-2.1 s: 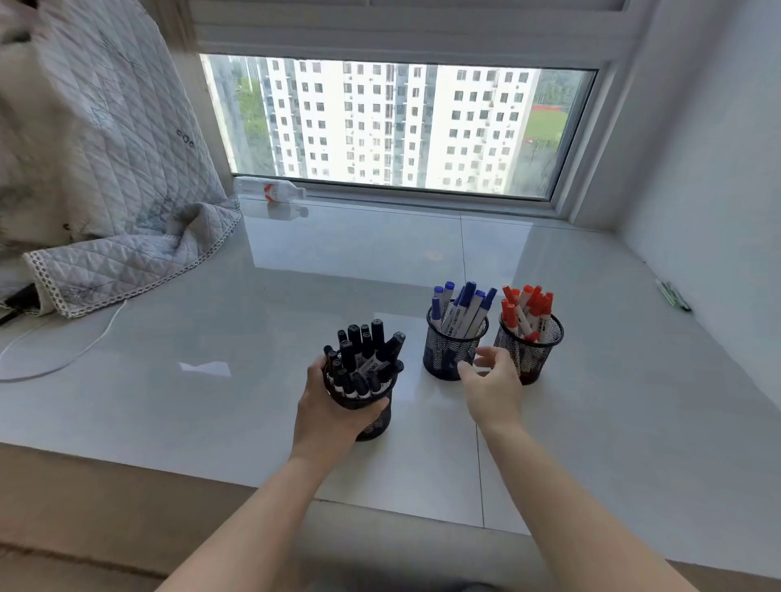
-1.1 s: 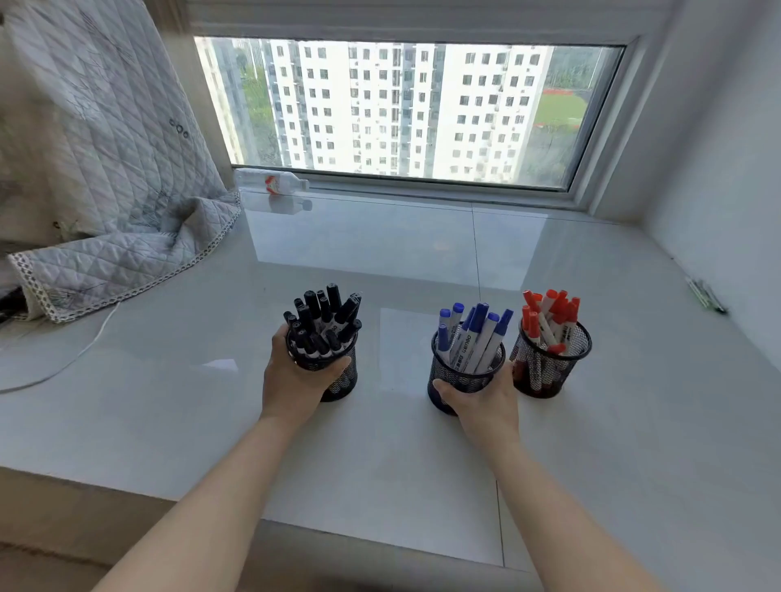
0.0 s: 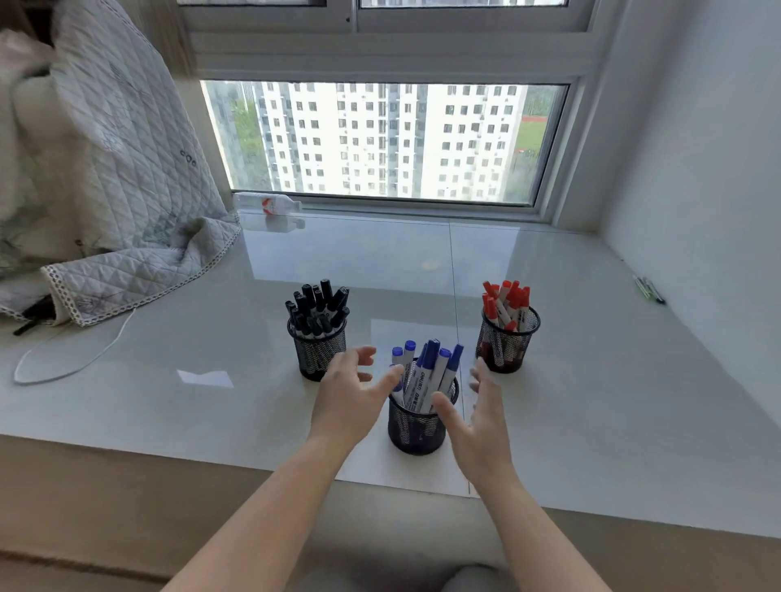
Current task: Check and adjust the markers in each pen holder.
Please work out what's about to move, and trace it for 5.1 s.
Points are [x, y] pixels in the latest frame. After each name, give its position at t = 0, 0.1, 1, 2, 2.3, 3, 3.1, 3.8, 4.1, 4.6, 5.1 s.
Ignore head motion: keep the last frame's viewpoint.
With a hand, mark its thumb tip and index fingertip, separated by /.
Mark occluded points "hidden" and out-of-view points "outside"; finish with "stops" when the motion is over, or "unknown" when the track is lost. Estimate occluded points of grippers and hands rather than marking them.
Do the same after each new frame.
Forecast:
blue-capped white marker: [397, 367] [397, 367] [390, 338] [347, 299] [352, 305] [378, 351] [381, 358] [388, 378] [389, 382] [378, 384] [382, 388]
blue-capped white marker: [436, 378] [436, 378] [447, 338] [497, 304] [478, 319] [444, 377] [442, 386] [443, 393] [443, 393] hidden hidden
left hand: [396, 363]/[378, 346] [410, 353]/[384, 333] [397, 308]/[393, 315] [378, 320]/[381, 313] [375, 318]/[386, 332] [390, 350]/[389, 360] [391, 355]/[388, 356] [392, 360]/[383, 338] [399, 373]/[403, 360] [396, 378]/[394, 369] [440, 413]/[400, 368]
right hand: [432, 392]/[474, 359] [446, 369]/[471, 341] [447, 307]/[457, 307] [452, 324]/[458, 315] [444, 336]/[443, 339] [433, 377]/[433, 360] [429, 386]/[424, 374] [471, 318]/[463, 317] [433, 329]/[427, 323] [397, 350]/[392, 341] [391, 364]/[391, 357]

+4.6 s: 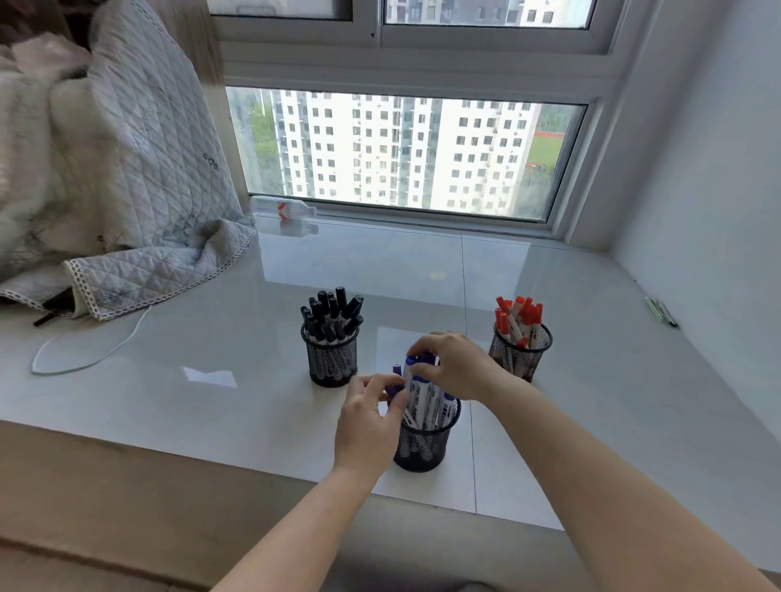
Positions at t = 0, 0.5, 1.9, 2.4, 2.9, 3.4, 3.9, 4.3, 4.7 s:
mesh holder with blue markers: [425, 425] [428, 422] [420, 411] [418, 411] [418, 398] [424, 354] [434, 338] [444, 350] [444, 350]
mesh holder with red markers: [519, 347] [519, 347] [519, 347] [519, 347] [519, 347] [523, 335] [521, 343] [525, 392] [508, 417]
blue-capped white marker: [394, 395] [404, 341] stops
blue-capped white marker: [409, 375] [411, 384] [488, 365] [448, 387] [441, 336] stops
left hand: [408, 390]/[407, 380] [450, 427]/[411, 379] [445, 416]/[404, 374] [442, 416]/[403, 377] [436, 402]/[400, 369] [431, 363]/[398, 341] [432, 349]/[399, 331] [415, 372]/[389, 360] [448, 394]/[453, 392]
right hand: [409, 361]/[405, 351] [404, 375]/[404, 368] [456, 379]/[454, 377] [445, 385]/[443, 369] [497, 364]/[503, 357] [495, 358]/[537, 341] [487, 371]/[524, 353] [476, 418]/[515, 391] [455, 440]/[511, 406]

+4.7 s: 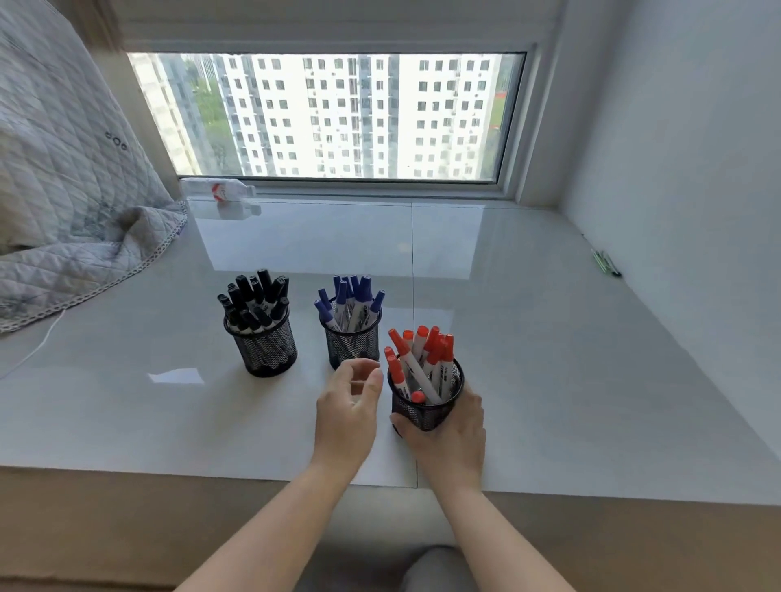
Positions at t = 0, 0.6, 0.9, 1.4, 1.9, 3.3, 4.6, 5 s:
red-capped white marker: [419, 343] [419, 343] [419, 343] [410, 335] [414, 311] [495, 268] [444, 347] [428, 349]
red-capped white marker: [408, 339] [408, 339] [408, 339] hidden hidden [418, 342] [323, 286] [350, 286]
left hand: [377, 370]/[382, 369] [429, 393]/[422, 389] [409, 384]/[408, 384] [383, 368]/[382, 363] [388, 374]/[383, 367] [432, 328]/[432, 315] [358, 311]/[369, 312] [363, 312]/[374, 330]
right hand: [392, 416]/[450, 375] [464, 340]/[454, 327] [446, 308]/[430, 307] [406, 328]/[405, 322] [414, 297]/[413, 298] [475, 313]/[468, 299] [432, 351]/[439, 342] [421, 356]/[439, 312]

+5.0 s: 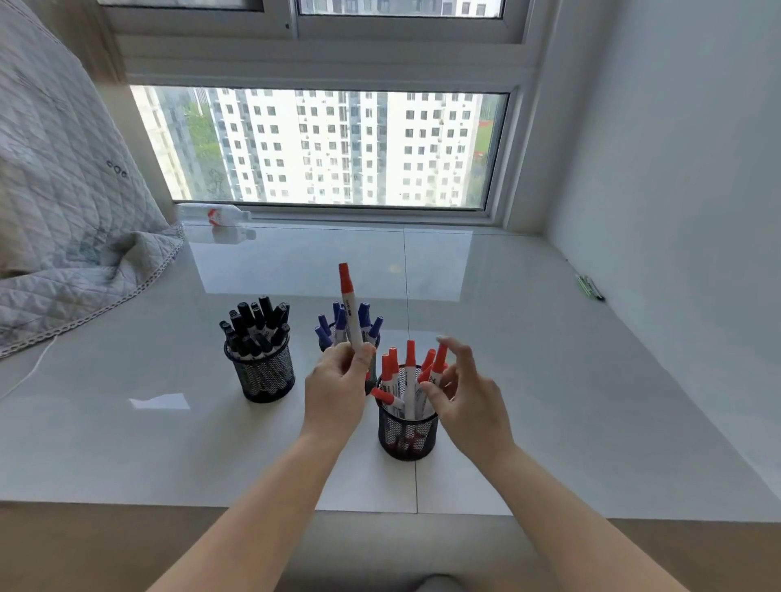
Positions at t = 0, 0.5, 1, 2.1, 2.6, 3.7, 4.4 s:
mesh holder with red markers: [408, 414] [408, 414] [408, 414] [408, 414] [412, 418] [437, 389] [439, 358]
red-capped white marker: [351, 314] [336, 319] [361, 340] [384, 387] [392, 409] [421, 379] [421, 379]
left hand: [365, 339]/[375, 357] [338, 329]/[356, 356] [365, 346]/[375, 341] [392, 375]/[378, 358] [393, 390]/[393, 385] [383, 449]/[376, 418] [383, 450]/[377, 419]
right hand: [420, 382]/[437, 338] [421, 383]/[425, 373] [410, 360]/[407, 327] [406, 438]/[437, 372] [389, 440]/[425, 382] [413, 402]/[449, 367] [416, 368]/[452, 340]

